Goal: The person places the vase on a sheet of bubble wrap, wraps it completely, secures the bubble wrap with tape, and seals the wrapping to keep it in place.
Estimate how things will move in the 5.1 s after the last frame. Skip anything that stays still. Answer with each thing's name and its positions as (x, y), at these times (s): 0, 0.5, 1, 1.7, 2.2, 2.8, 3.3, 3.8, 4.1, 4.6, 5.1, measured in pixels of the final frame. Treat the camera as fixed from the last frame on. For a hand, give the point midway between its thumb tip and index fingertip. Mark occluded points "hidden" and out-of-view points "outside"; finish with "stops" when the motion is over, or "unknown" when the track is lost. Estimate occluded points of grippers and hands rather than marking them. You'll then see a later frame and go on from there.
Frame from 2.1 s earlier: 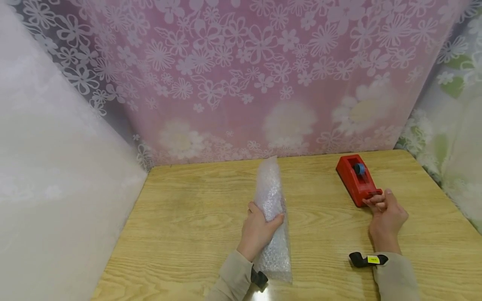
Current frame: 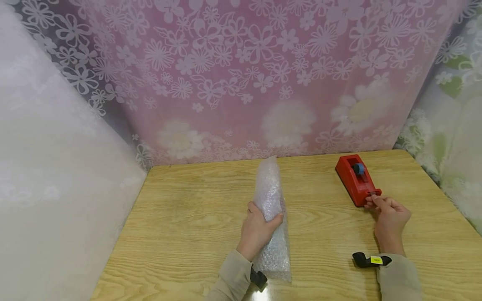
piece of clear tape: hidden hidden hidden (372, 195) (372, 194) (373, 196) (372, 196) (370, 198) (368, 199) (309, 200) (286, 202)

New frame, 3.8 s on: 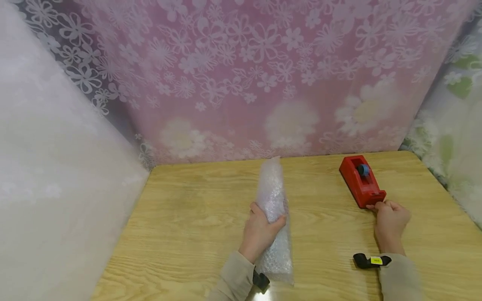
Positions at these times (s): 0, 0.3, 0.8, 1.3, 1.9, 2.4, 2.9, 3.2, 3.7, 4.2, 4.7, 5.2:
piece of clear tape: (375, 200) (373, 201) (313, 202) (290, 203) (275, 203) (275, 202) (275, 203) (274, 203) (279, 203) (281, 203) stops

